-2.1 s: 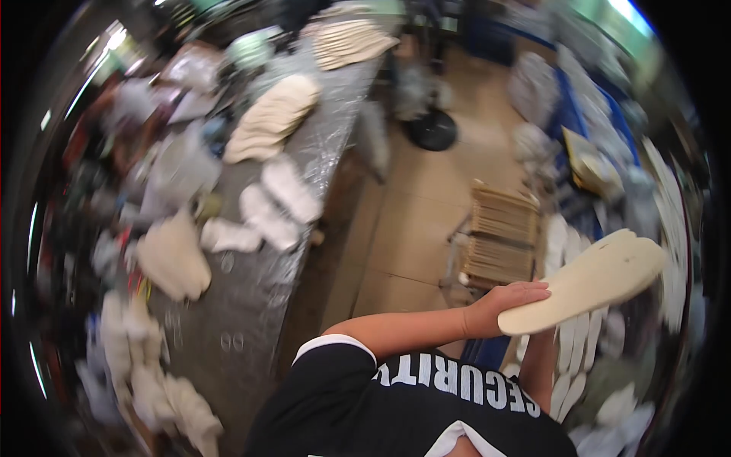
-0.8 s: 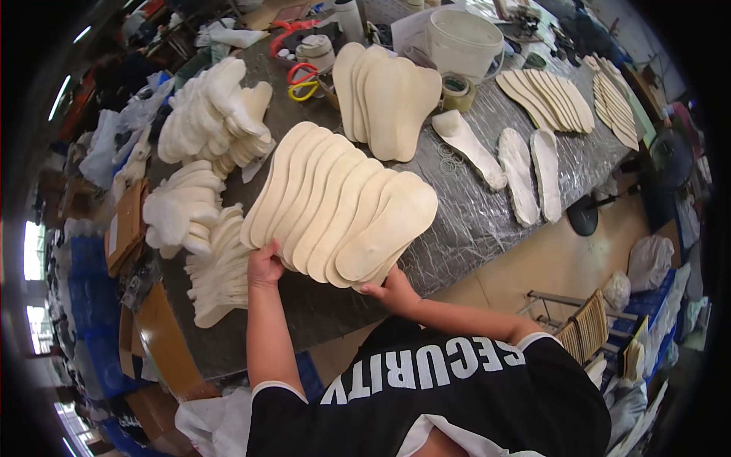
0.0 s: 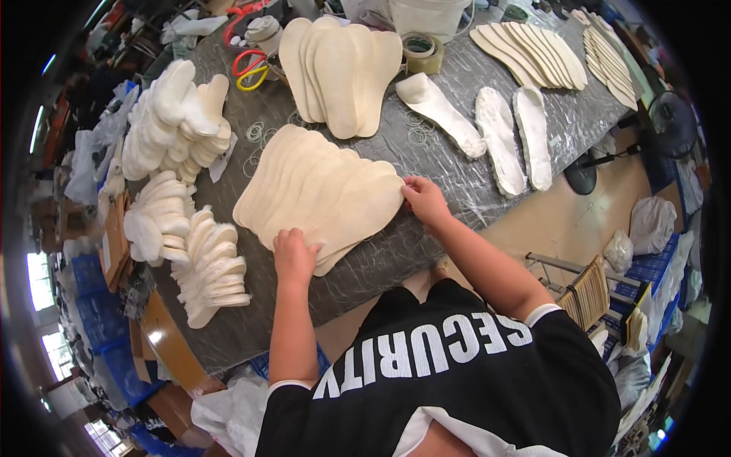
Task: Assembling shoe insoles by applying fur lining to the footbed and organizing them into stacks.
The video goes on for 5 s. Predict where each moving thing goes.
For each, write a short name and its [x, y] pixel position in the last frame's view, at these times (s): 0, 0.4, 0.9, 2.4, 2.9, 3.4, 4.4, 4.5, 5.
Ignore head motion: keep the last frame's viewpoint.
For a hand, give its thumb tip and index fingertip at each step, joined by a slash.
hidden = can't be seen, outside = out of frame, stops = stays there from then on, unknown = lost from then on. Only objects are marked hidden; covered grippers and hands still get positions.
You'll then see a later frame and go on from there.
beige insole marked 6: [360, 217] [353, 216] [373, 245] [528, 163] [528, 165] [527, 162] [537, 164] stops
white fur lining: [532, 137] [532, 137] [532, 137] [544, 150] [538, 137] [540, 134] [526, 143] [525, 143] [521, 163]
left hand: [316, 250]/[299, 234] [308, 251]/[304, 233] [359, 296]/[356, 253] [532, 198]/[519, 167] [536, 196]/[525, 165] [534, 192]/[523, 162] [530, 186]/[521, 177] [530, 185]/[521, 175] [527, 214]/[517, 206]
right hand: [401, 191]/[402, 184] [378, 244]/[372, 245] [413, 191]/[411, 183] [547, 148]/[549, 145] [547, 149]/[549, 147] [548, 148]/[550, 146] [557, 151]/[559, 140] [557, 154]/[555, 137] [552, 189]/[527, 166]

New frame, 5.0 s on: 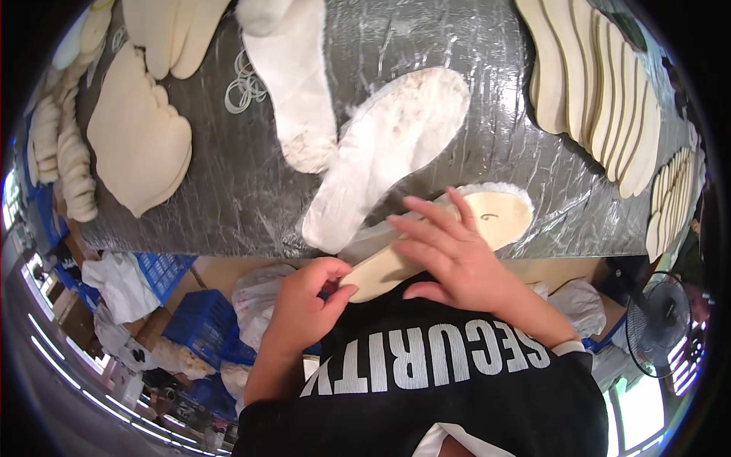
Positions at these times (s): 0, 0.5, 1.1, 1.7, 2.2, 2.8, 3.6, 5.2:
beige insole marked 6: [434, 243] [442, 245] [450, 242] [454, 244] [454, 250] [450, 250] [424, 269] [444, 300]
white fur lining: [383, 232] [383, 232] [388, 236] [392, 243] [402, 248] [419, 260] [412, 265] [474, 309]
left hand: [352, 289]/[347, 270] [361, 256]/[363, 250] [376, 246]/[375, 244] [386, 258]/[391, 257] [395, 264]/[393, 253] [389, 279]/[377, 270] [380, 268]/[384, 262] [399, 272]/[409, 267]
right hand: [415, 290]/[398, 243] [416, 258]/[414, 248] [423, 244]/[422, 236] [430, 242]/[429, 233] [428, 250]/[435, 239] [441, 271]/[444, 226] [409, 238]/[412, 237] [441, 269]/[442, 277]

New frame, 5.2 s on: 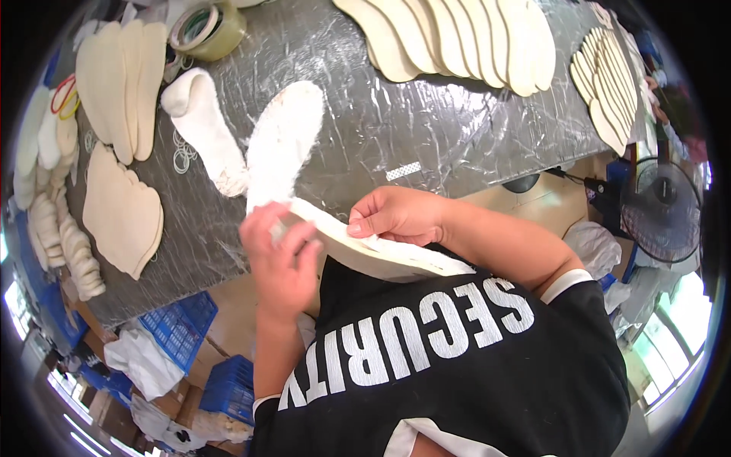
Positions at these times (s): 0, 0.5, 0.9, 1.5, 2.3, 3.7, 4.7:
beige insole marked 6: [365, 256] [394, 266] [394, 274] [378, 269] [386, 199] [444, 195] [457, 192]
white fur lining: [371, 242] [407, 258] [401, 260] [383, 250] [399, 206] [448, 208] [458, 206]
left hand: [311, 241]/[308, 230] [400, 280]/[403, 273] [385, 282]/[387, 273] [368, 278]/[357, 263] [377, 210]/[398, 213] [391, 254]/[379, 201] [363, 231]/[365, 219]
right hand: [348, 229]/[356, 237] [364, 223]/[367, 234] [414, 282]/[407, 265] [428, 263]/[429, 248] [471, 175]/[433, 105] [492, 186]/[506, 174] [512, 190]/[525, 175]

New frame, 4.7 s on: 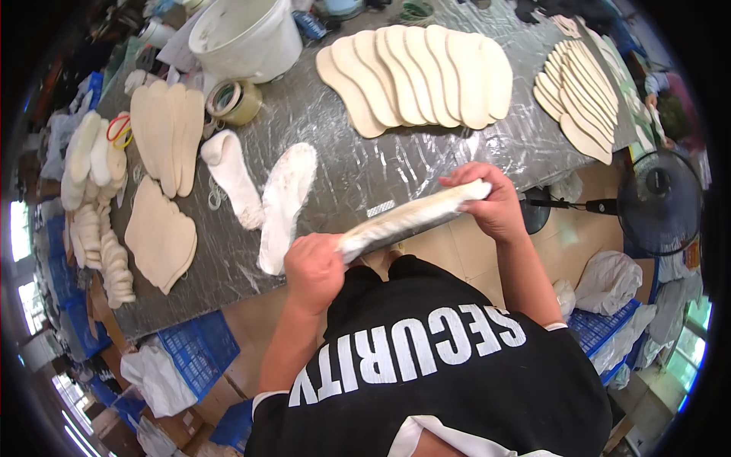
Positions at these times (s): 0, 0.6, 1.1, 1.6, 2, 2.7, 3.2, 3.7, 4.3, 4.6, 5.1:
beige insole marked 6: [409, 211] [397, 210] [376, 238] [384, 290] [374, 301] [353, 304] [381, 248] [393, 206] [398, 204] [412, 196] [398, 203]
white fur lining: [411, 223] [402, 208] [376, 228] [399, 283] [377, 293] [352, 290] [340, 230] [368, 200] [388, 165] [406, 175] [462, 185]
left hand: [341, 249]/[342, 239] [375, 164]/[364, 159] [335, 217]/[335, 203] [352, 286]/[340, 284] [357, 307]/[352, 303] [363, 307]/[332, 280] [308, 229]/[347, 219] [349, 166]/[365, 174] [386, 193]/[378, 204] [385, 215]/[372, 182] [391, 232]/[376, 190]
right hand: [458, 204]/[466, 188] [372, 163]/[372, 148] [330, 193]/[327, 200] [338, 274]/[348, 281] [343, 279]/[344, 291] [371, 317]/[365, 288] [375, 212]/[359, 209] [391, 141]/[363, 140] [444, 152]/[437, 148] [431, 188]/[444, 155] [407, 220]/[400, 176]

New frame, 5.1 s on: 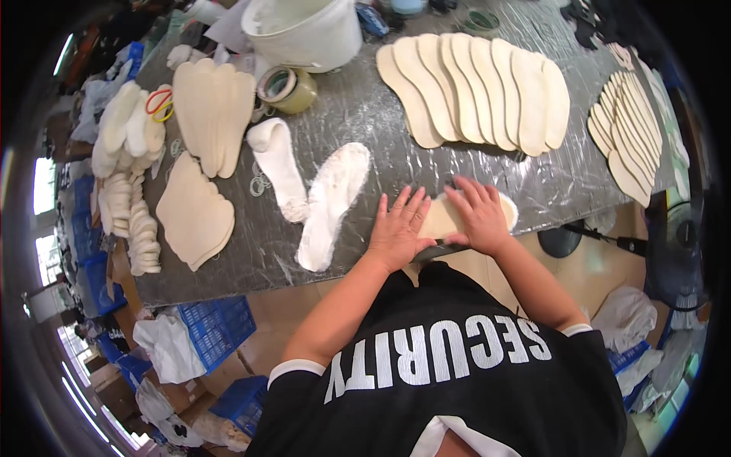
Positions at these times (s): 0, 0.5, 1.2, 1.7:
beige insole marked 6: [445, 217] [480, 195] [459, 188] [459, 188]
white fur lining with brown stains: [331, 203] [338, 230] [346, 242] [346, 242]
plain beige insole: hidden hidden [237, 224] [123, 296]
left hand: [432, 244]/[425, 199] [308, 269]/[293, 243] [236, 224]/[225, 209] [112, 301]/[104, 310]
right hand: [450, 235]/[450, 190] [428, 214]/[427, 186] [239, 207]/[243, 200] [220, 237]/[225, 218]

